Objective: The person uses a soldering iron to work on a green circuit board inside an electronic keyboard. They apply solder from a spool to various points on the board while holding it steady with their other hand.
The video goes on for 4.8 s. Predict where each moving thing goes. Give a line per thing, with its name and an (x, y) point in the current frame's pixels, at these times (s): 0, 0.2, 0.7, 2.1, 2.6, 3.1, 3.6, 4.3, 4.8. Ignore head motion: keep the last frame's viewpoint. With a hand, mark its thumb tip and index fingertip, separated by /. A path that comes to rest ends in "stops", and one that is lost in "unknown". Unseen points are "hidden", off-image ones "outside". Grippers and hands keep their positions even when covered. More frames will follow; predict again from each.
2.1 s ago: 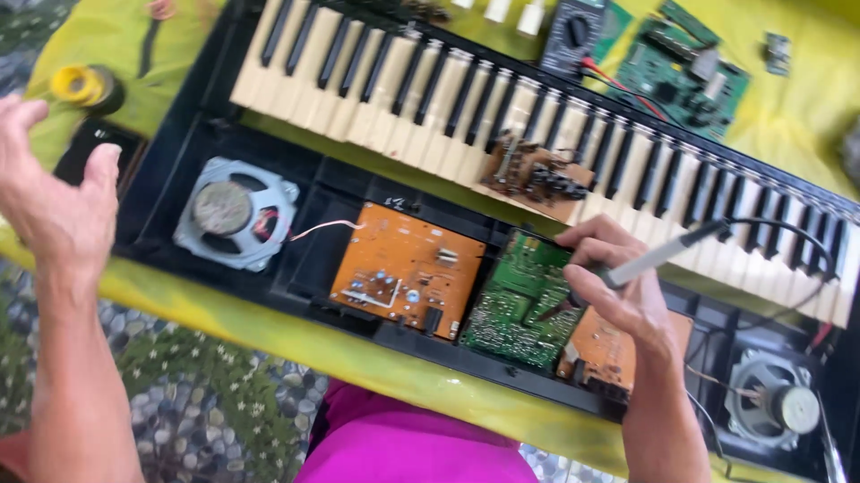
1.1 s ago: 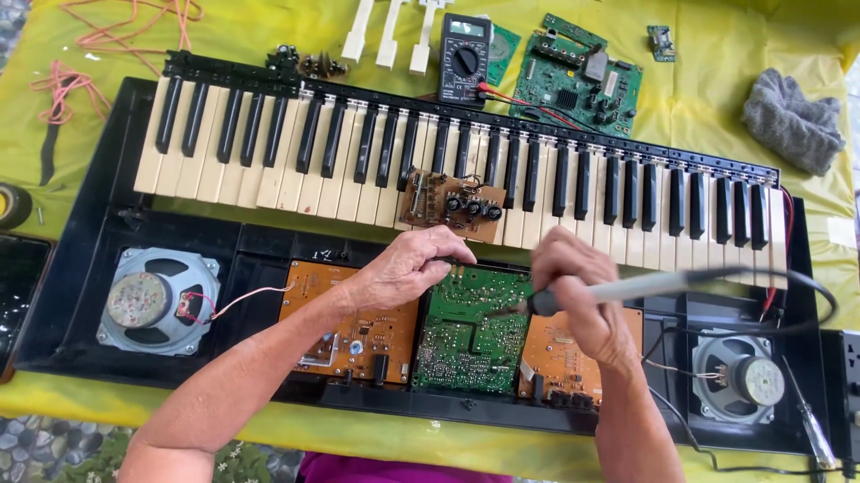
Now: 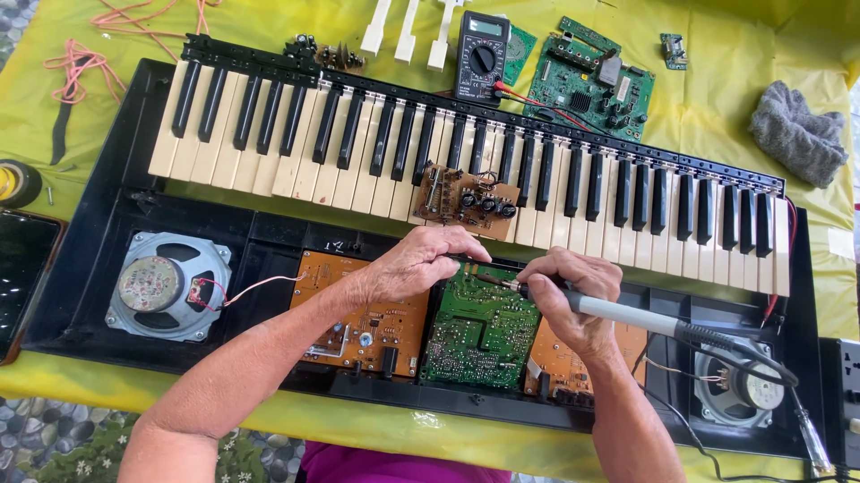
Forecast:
white and grey soldering iron: (613, 311) (612, 310) (618, 312) (619, 308) (619, 308) (618, 303) (624, 304) (628, 302) (625, 297)
left hand: (456, 264)/(490, 261) (455, 265)/(492, 262) (454, 278)/(491, 262) (449, 276)/(493, 262) stops
right hand: (528, 275)/(521, 280) (528, 274)/(522, 280) (535, 274)/(527, 283) (537, 271)/(532, 287) (536, 275)/(531, 291) (538, 271)/(532, 289) stops

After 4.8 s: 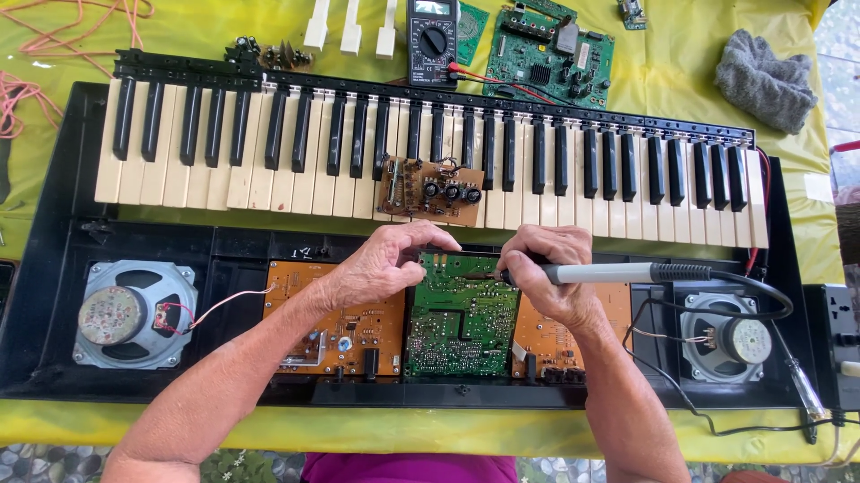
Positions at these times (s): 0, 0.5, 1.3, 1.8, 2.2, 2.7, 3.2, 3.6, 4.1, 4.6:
white and grey soldering iron: (591, 272) (589, 278) (592, 279) (590, 277) (593, 276) (608, 271) (603, 268) stops
right hand: (506, 252)/(505, 273) (504, 256)/(502, 276) (504, 256)/(505, 276) (506, 255)/(508, 277) (506, 256)/(509, 279) (519, 249)/(520, 272) (516, 249)/(517, 272) (516, 247)/(517, 272) (511, 255)/(521, 281) (517, 253)/(524, 276)

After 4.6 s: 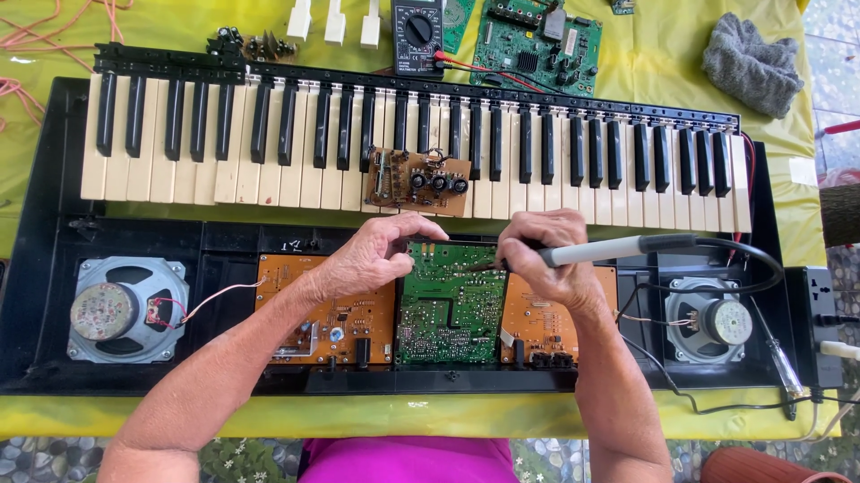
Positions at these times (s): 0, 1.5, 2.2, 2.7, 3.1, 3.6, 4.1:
white and grey soldering iron: (585, 252) (578, 243) (586, 238) (593, 233) (602, 231) (600, 229) (597, 236)
right hand: (503, 241)/(511, 264) (496, 241)/(505, 265) (503, 232)/(507, 254) (510, 221)/(508, 242) (518, 212)/(515, 232) (518, 210)/(515, 233) (516, 220)/(514, 243)

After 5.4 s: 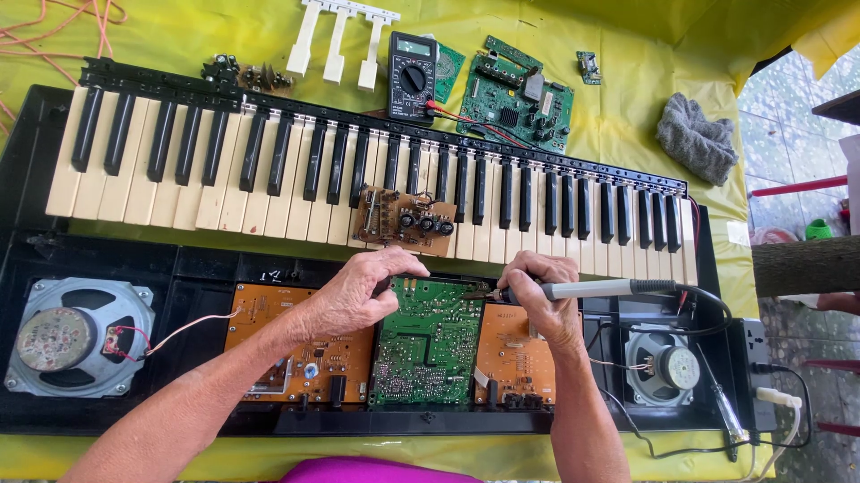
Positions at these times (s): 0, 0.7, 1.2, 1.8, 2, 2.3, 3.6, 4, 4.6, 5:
white and grey soldering iron: (580, 290) (600, 288) (592, 287) (588, 287) (583, 288) (589, 285) (579, 286) (590, 286) (587, 285) (583, 287)

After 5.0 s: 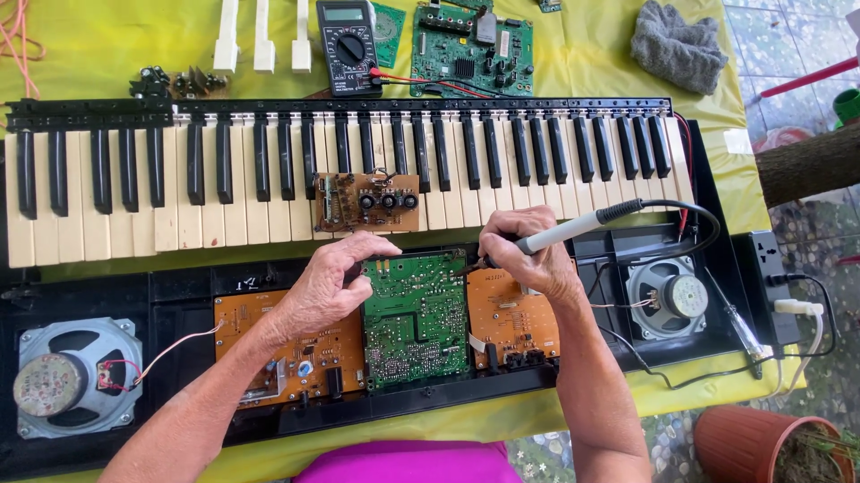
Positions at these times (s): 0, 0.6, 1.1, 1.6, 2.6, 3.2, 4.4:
white and grey soldering iron: (555, 235) (562, 230) (559, 230) (556, 232) (540, 234) (529, 236) (525, 236)

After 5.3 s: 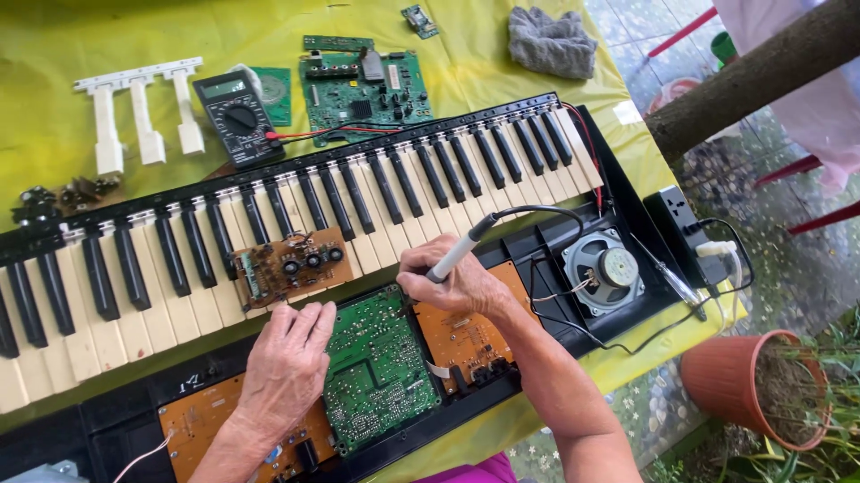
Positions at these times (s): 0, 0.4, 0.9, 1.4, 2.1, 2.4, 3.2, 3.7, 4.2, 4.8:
white and grey soldering iron: (451, 259) (454, 260) (445, 279) (445, 358) (476, 406) (478, 415) (489, 440) (488, 440) (491, 437) (495, 445)
left hand: (319, 346)/(328, 301) (318, 341)/(329, 301) (320, 342)/(328, 301) (317, 342)/(328, 307) (315, 339)/(321, 308) (317, 338)/(318, 297) (391, 394)/(374, 322) stops
right hand: (403, 278)/(417, 292) (403, 282)/(416, 294) (397, 291)/(413, 302) (387, 335)/(399, 339) (410, 380)/(410, 358) (423, 408)/(418, 360) (436, 403)/(440, 386) (437, 400)/(441, 385) (442, 394)/(446, 384) (443, 402)/(443, 389)

